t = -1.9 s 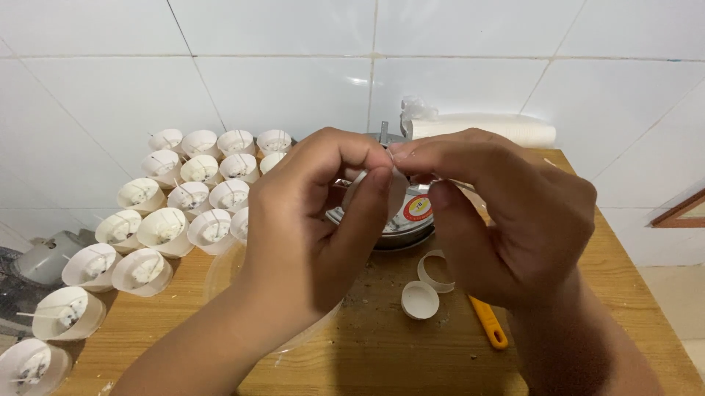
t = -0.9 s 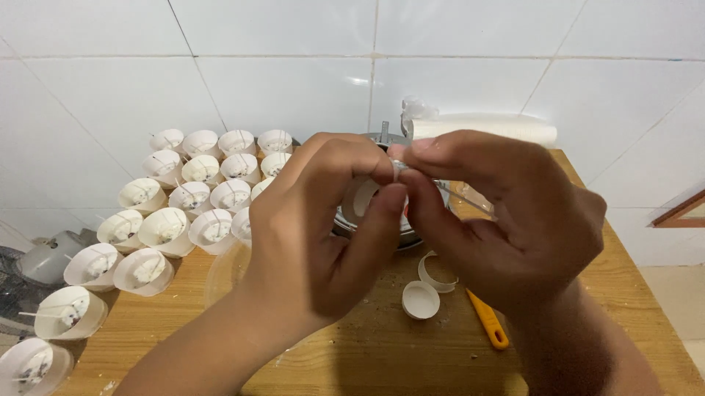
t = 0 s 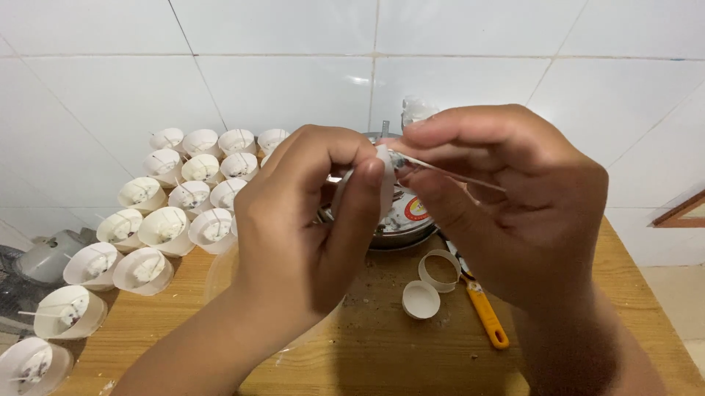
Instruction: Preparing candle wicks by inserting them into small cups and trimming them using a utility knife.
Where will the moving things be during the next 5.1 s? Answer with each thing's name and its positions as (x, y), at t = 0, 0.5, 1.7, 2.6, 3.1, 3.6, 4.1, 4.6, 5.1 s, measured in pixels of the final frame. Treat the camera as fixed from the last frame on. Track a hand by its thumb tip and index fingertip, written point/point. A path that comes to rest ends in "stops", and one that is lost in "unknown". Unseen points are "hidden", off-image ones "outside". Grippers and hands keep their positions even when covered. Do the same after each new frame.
left hand: (365, 161)/(374, 187) (372, 170)/(389, 156) (380, 174)/(392, 171) (372, 165)/(381, 167) (383, 174)/(391, 168) (375, 162)/(381, 194) (379, 163)/(387, 195) (377, 169)/(383, 193) (366, 161)/(375, 189)
right hand: (414, 173)/(426, 136) (394, 164)/(415, 143) (406, 156)/(429, 138) (414, 164)/(422, 130) (408, 166)/(441, 130) (432, 162)/(419, 148) (404, 165)/(414, 145) (408, 161)/(410, 149) (410, 166)/(407, 146)

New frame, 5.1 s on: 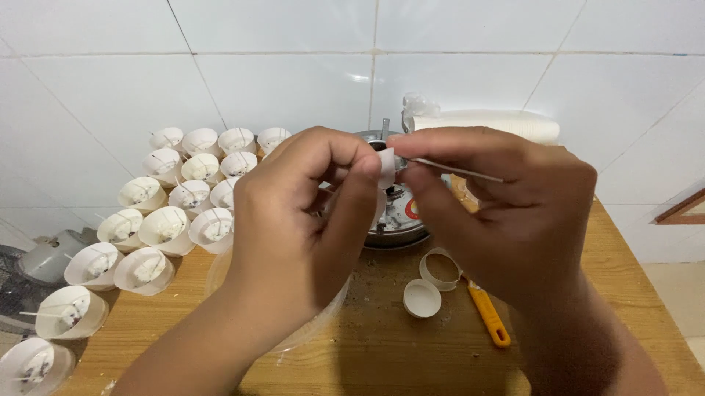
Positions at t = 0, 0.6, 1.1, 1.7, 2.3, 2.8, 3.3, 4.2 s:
white double-sided tape roll: (363, 191) (363, 191) (347, 185) (350, 186) (349, 185) (344, 181) (353, 188) (361, 188)
candle wick with metal tab: (449, 169) (457, 172) (442, 164) (440, 167) (438, 167) (438, 163) (444, 167) (420, 163)
left hand: (365, 159)/(374, 187) (377, 163)/(383, 173) (362, 152)/(371, 178) (359, 155)/(369, 171) (363, 155)/(370, 176) (355, 152)/(362, 173) (370, 162)/(380, 169) (371, 165)/(382, 165)
right hand: (409, 164)/(406, 144) (408, 156)/(412, 153) (412, 176)/(391, 149) (396, 176)/(390, 148) (415, 158)/(401, 154) (407, 155)/(398, 138) (400, 165)/(402, 142) (391, 169)/(404, 153)

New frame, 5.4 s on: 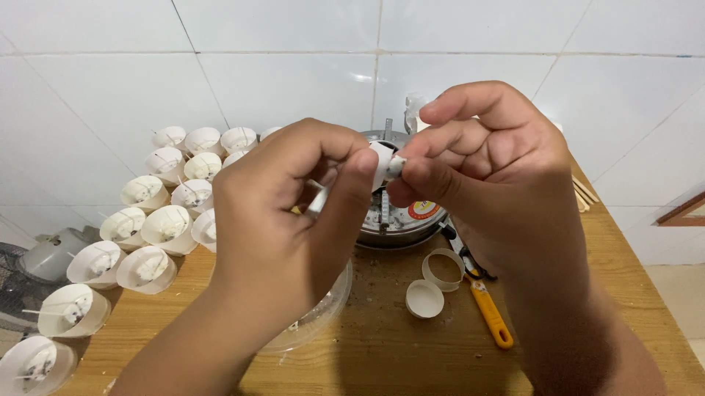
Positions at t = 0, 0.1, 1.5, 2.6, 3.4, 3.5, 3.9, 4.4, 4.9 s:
white double-sided tape roll: (350, 185) (355, 185) (347, 170) (343, 186) (347, 184) (349, 185) (371, 178) (354, 188) (338, 177)
candle wick with metal tab: (405, 168) (404, 171) (415, 153) (398, 155) (392, 161) (393, 162) (407, 162) (426, 198) (433, 180)
left hand: (365, 151)/(374, 177) (369, 154)/(376, 184) (350, 140)/(350, 170) (360, 153)/(363, 177) (359, 152)/(373, 166) (367, 155)/(373, 163) (378, 169)/(389, 171) (363, 155)/(373, 171) (344, 142)/(352, 168)
right hand: (410, 166)/(428, 122) (413, 168)/(429, 123) (427, 152)/(471, 138) (399, 162)/(455, 167) (398, 168)/(439, 161) (398, 162)/(440, 154) (400, 170)/(456, 148) (415, 167)/(461, 151) (429, 153)/(464, 141)

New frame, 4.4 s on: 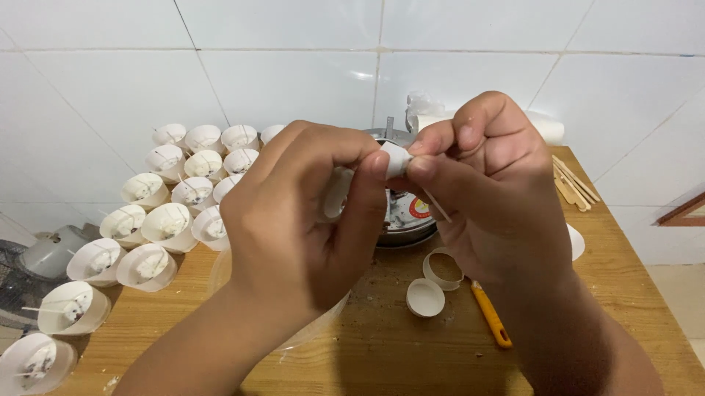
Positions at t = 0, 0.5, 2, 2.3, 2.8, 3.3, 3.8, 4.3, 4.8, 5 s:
white double-sided tape roll: (358, 185) (342, 174) (359, 204) (381, 250) (404, 116) (411, 144) (416, 164) hidden hidden hidden
candle wick with metal tab: (430, 196) (436, 178) (472, 128) (483, 97) (530, 82) (472, 92) (455, 99) (430, 167) (429, 196) (444, 199)
left hand: (367, 152)/(377, 169) (348, 139)/(356, 165) (299, 127)/(385, 172) (349, 158)/(394, 246) (420, 136)/(413, 131) (390, 149)/(405, 147) (427, 117)/(414, 133) (407, 208)/(396, 138) (435, 213)/(439, 181) (440, 215)/(462, 181)
right hand: (419, 165)/(465, 148) (433, 150)/(468, 138) (489, 123)/(535, 108) (496, 93)/(547, 73) (534, 80)/(566, 66) (479, 89)/(498, 76) (464, 96)/(475, 85) (428, 171)/(465, 155) (448, 198)/(480, 186) (467, 203)/(505, 187)

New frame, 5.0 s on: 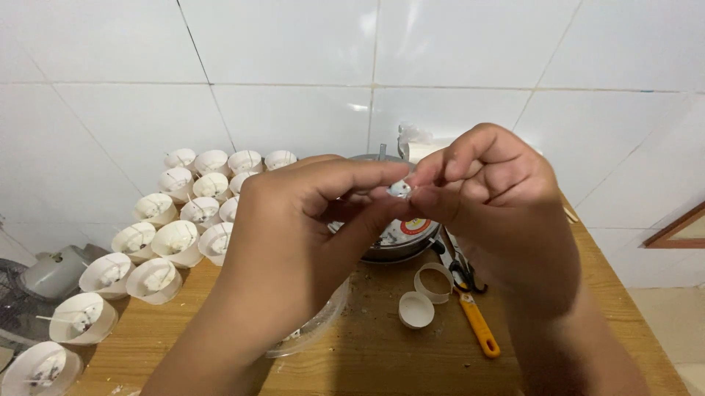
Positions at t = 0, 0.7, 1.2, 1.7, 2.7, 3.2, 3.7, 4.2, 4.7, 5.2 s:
candle wick with metal tab: (402, 190) (415, 193) (411, 196) (416, 193) (428, 192) (444, 207) (449, 207) (445, 206) (446, 205) (451, 207)
left hand: (398, 203)/(413, 173) (416, 208)/(427, 184) (416, 207)/(425, 190) (406, 205)/(421, 172) (393, 198)/(397, 183) (395, 205)/(374, 207) (403, 202)/(384, 203) (391, 200)/(368, 210) (392, 200)/(378, 207) (402, 200)/(368, 211)
right hand: (422, 195)/(453, 181) (426, 200)/(460, 179) (422, 206)/(448, 176) (427, 205)/(461, 169) (409, 203)/(451, 178) (406, 201)/(444, 189) (408, 204)/(454, 186) (422, 200)/(450, 183) (410, 200)/(455, 183) (421, 199)/(459, 184)

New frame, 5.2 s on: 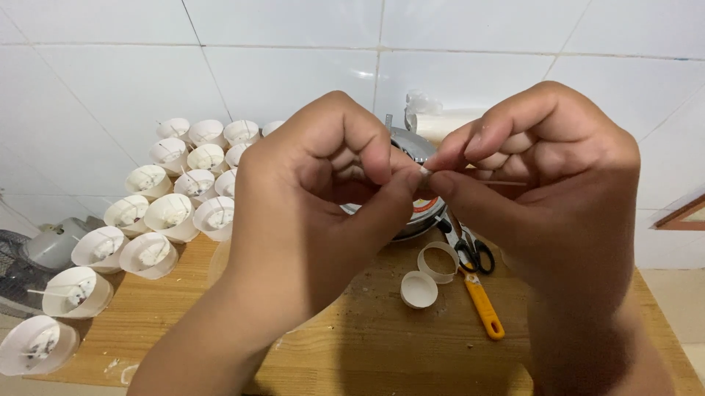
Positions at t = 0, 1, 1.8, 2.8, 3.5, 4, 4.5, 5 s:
candle wick with metal tab: (470, 180) (469, 167) (449, 140) (344, 261) (374, 261) (377, 235) (363, 230) (360, 238)
clear plastic bowl of wax flakes: (280, 267) (280, 267) (280, 267) (279, 275) (315, 289) (309, 301) stops
left hand: (416, 173)/(380, 183) (419, 165)/(386, 169) (371, 141)/(381, 131) (300, 206)/(318, 204) (329, 223)/(331, 206) (351, 247)/(347, 243) (354, 243)/(355, 228) (356, 246)/(356, 240)
right hand: (435, 174)/(479, 157) (449, 161)/(479, 142) (428, 146)/(424, 143) (336, 270)/(337, 269) (367, 271)/(374, 275) (366, 241)/(365, 241) (370, 236)/(372, 228) (366, 248)/(368, 251)

